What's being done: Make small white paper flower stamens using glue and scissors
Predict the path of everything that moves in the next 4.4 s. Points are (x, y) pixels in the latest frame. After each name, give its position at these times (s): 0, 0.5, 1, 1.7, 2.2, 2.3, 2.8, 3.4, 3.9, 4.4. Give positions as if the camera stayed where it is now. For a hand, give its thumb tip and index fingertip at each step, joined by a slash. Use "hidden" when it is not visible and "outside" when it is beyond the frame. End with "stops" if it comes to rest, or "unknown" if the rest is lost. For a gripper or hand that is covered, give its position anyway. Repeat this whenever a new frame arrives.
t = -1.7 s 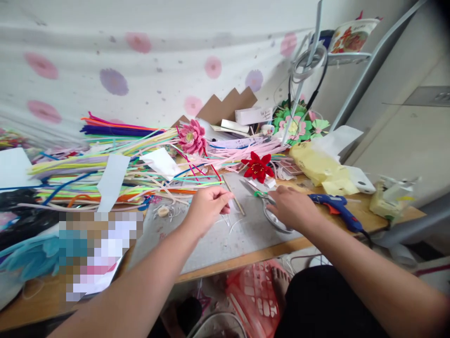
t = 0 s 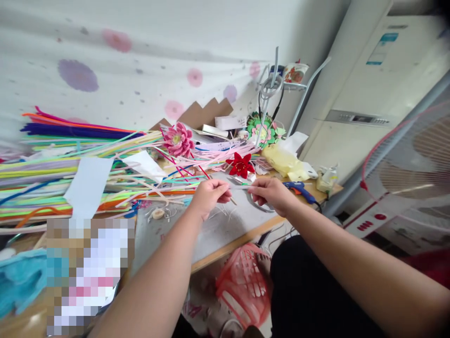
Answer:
small white paper strip: (238, 188) (243, 195) (226, 177) (228, 179) (229, 177) (230, 177) (231, 179) (227, 179) (231, 182) (243, 182)
left hand: (232, 184)/(230, 188) (249, 213)/(244, 210) (234, 183)/(229, 189) (233, 181)/(231, 186) (236, 181)/(232, 185) (237, 180)/(233, 184) (234, 181)/(231, 187) (231, 183)/(226, 184) (234, 184)/(231, 187) (238, 187)/(235, 191)
right hand: (246, 187)/(252, 193) (255, 202)/(257, 207) (280, 173)/(280, 179) (261, 190)/(257, 189) (295, 179)/(295, 184) (305, 183)/(305, 187) (304, 188)/(303, 193) (313, 175)/(313, 180) (258, 190)/(255, 192) (245, 181)/(249, 184)

